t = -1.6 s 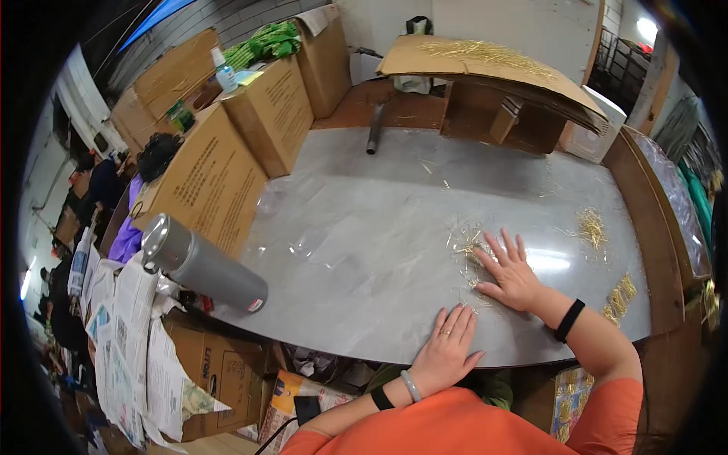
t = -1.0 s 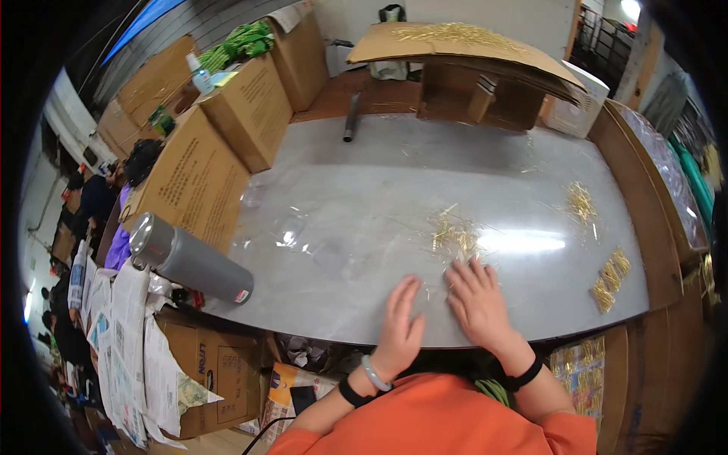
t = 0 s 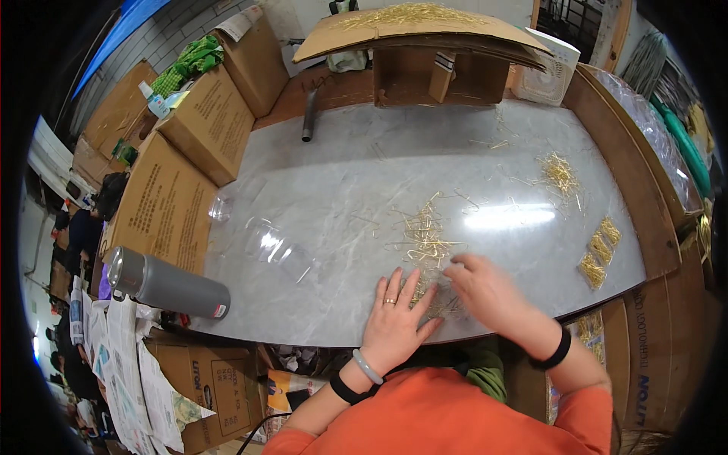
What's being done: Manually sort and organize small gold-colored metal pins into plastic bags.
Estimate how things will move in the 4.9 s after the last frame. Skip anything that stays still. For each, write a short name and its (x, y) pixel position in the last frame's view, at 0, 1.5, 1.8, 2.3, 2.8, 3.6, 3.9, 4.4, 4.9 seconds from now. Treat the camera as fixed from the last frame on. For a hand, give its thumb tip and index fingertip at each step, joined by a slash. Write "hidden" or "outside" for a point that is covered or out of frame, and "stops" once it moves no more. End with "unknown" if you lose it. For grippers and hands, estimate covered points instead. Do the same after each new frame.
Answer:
bunch of gold pins: (435, 290) (433, 292) (426, 296) (430, 301) (430, 307) (405, 311) (425, 310) (417, 307) (422, 313)
left hand: (438, 321)/(429, 284) (435, 332)/(425, 283) (430, 332)/(414, 276) (427, 323)/(411, 279) (429, 328)/(429, 288) (406, 327)/(403, 284) (420, 322)/(422, 290) (405, 333)/(408, 282) (420, 328)/(423, 284)
right hand: (457, 285)/(444, 270) (450, 313)/(439, 281) (446, 295)/(439, 260) (450, 306)/(442, 278) (438, 317)/(437, 300) (419, 322)/(413, 305) (434, 321)/(430, 300) (452, 316)/(444, 300) (437, 323)/(434, 301)

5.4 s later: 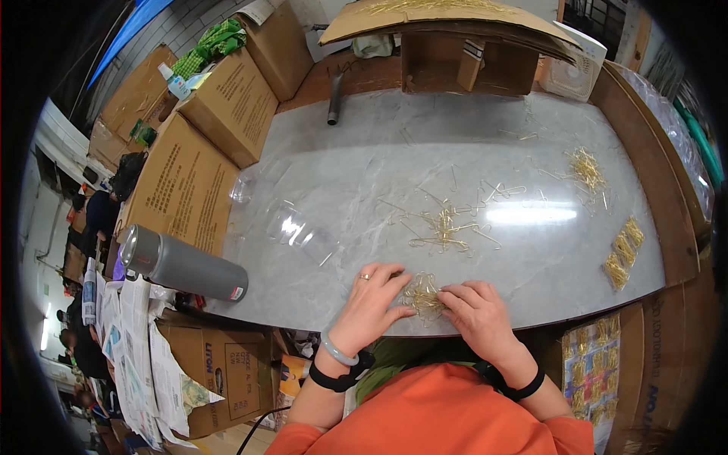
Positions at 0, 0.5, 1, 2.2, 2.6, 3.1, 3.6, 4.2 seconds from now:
bunch of gold pins: (423, 297) (427, 299) (435, 300) (435, 304) (426, 304) (435, 305) (455, 301) (452, 303)
left hand: (409, 313)/(410, 274) (431, 323)/(426, 272) (436, 322)/(436, 279) (421, 326)/(429, 264) (417, 325)/(414, 274) (427, 310)/(425, 295) (442, 317)/(445, 283) (434, 316)/(446, 281)
right hand: (446, 314)/(441, 295) (454, 313)/(443, 297) (457, 309)/(449, 292) (441, 320)/(438, 288) (443, 317)/(438, 292) (447, 318)/(438, 288) (462, 313)/(462, 279) (457, 319)/(458, 284)

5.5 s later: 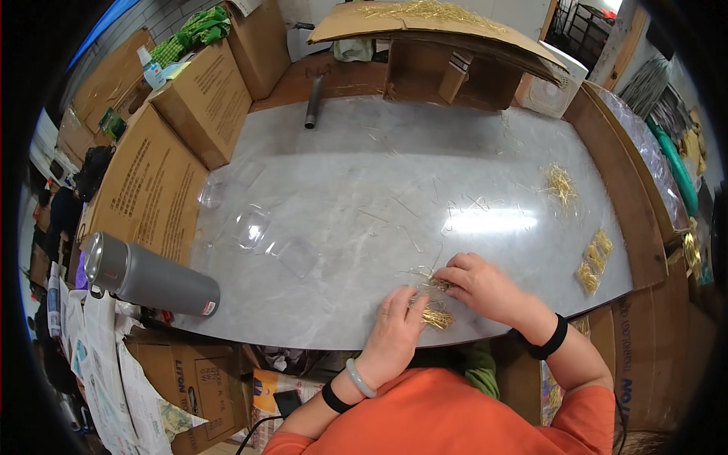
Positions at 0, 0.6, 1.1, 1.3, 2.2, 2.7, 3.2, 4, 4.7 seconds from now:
bunch of gold pins: (436, 316) (428, 311) (429, 310) (431, 307) (421, 305) (412, 304) (412, 308) (413, 308) (418, 302)
left hand: (420, 326)/(423, 295) (423, 327)/(418, 274) (421, 324)/(421, 277) (420, 323)/(419, 275) (421, 321)/(414, 277) (415, 322)/(408, 271) (409, 326)/(410, 274) (409, 325)/(406, 282) (373, 307)/(375, 281)
right hand: (449, 295)/(441, 270) (452, 294)/(434, 277) (453, 297)/(435, 281) (453, 293)/(440, 273) (432, 313)/(432, 284) (421, 307)/(422, 275) (423, 326)/(422, 297) (432, 317)/(422, 289) (436, 316)/(429, 287)

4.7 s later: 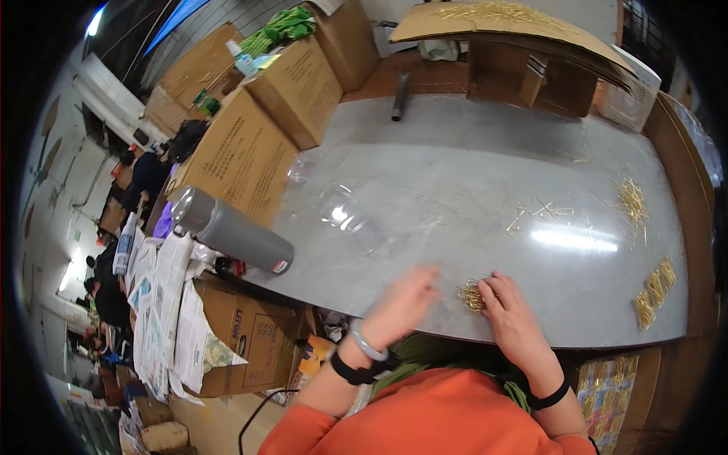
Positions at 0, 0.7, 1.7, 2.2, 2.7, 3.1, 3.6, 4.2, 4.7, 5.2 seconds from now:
bunch of gold pins: (472, 296) (475, 296) (513, 282) (493, 320) (465, 355) (474, 362) (491, 288) (479, 296) (478, 297) (474, 291)
small clear plastic box: (370, 235) (426, 282) (464, 355) (459, 341) (456, 358) (473, 363) (485, 290) (476, 298) (480, 300) (476, 295)
left hand: (430, 293)/(435, 269) (420, 262)/(422, 266) (453, 363)/(463, 339) (464, 352)/(465, 316) (458, 375)/(458, 332) (459, 385)/(468, 338) (476, 312)/(470, 263) (478, 311)/(470, 268) (472, 313)/(469, 276) (469, 305)/(459, 272)
right hand: (486, 314)/(484, 283) (489, 312)/(487, 284) (524, 295)/(517, 270) (509, 331)/(492, 307) (484, 369)/(472, 349) (494, 375)/(483, 355) (515, 305)/(500, 275) (494, 301)/(492, 265) (509, 299)/(511, 287) (495, 290)/(494, 269)

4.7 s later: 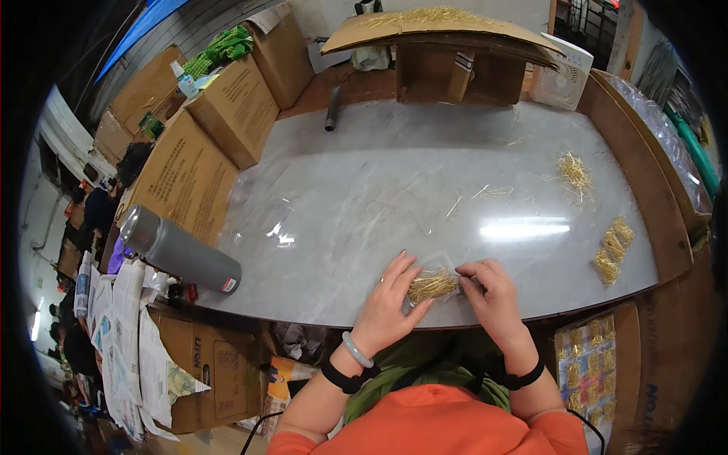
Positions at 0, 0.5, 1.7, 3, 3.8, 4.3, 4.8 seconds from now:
bunch of gold pins: (431, 286) (425, 280) (426, 286) (432, 294) (430, 307) stops
small clear plastic box: (432, 286) (425, 280) (427, 287) (432, 295) (431, 308) stops
left hand: (428, 303)/(418, 266) (423, 295)/(407, 264) (425, 303)/(415, 273) (429, 310)/(418, 272) (442, 328)/(421, 286) (436, 326)/(429, 281) (433, 327)/(425, 284)
right hand: (463, 282)/(462, 269) (447, 275)/(441, 254) (455, 277)/(461, 272) (449, 280)/(452, 268) (456, 287)/(461, 286) (453, 303)/(456, 297) (454, 293)/(458, 289)

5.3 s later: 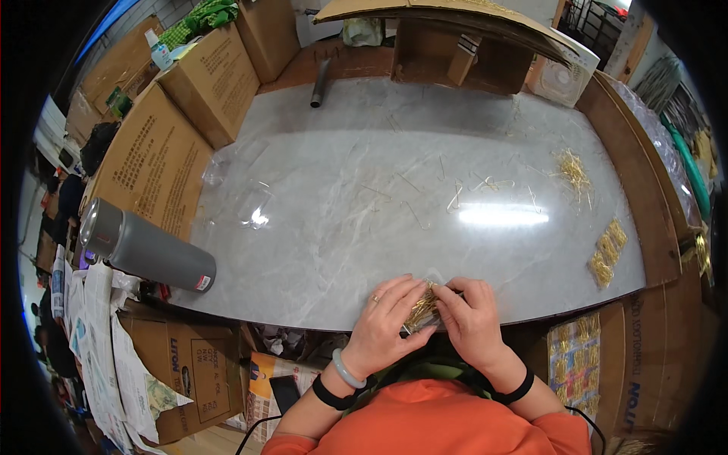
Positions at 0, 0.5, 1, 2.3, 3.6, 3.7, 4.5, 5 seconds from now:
bunch of gold pins: (422, 308) (403, 286) (389, 268) (391, 268) (374, 272) stops
small clear plastic box: (422, 309) (405, 288) (389, 269) (391, 270) (374, 273) stops
sparse bunch of loose gold pins: (469, 190) (469, 190) (469, 190) (469, 190) (474, 265) (477, 262) (460, 280) (471, 291)
left hand: (428, 326)/(423, 285) (411, 319)/(399, 283) (402, 315)/(385, 275) (405, 318)/(391, 286) (383, 305)/(369, 274) (384, 312)/(371, 281) (455, 304)/(428, 252) (470, 310)/(460, 254)
right hand: (442, 304)/(442, 288) (494, 207)/(507, 175) (466, 170)/(470, 144) (376, 131)/(373, 111) (498, 309)/(488, 247) (499, 310)/(494, 247) (477, 299)/(472, 260) (479, 280)/(477, 263)

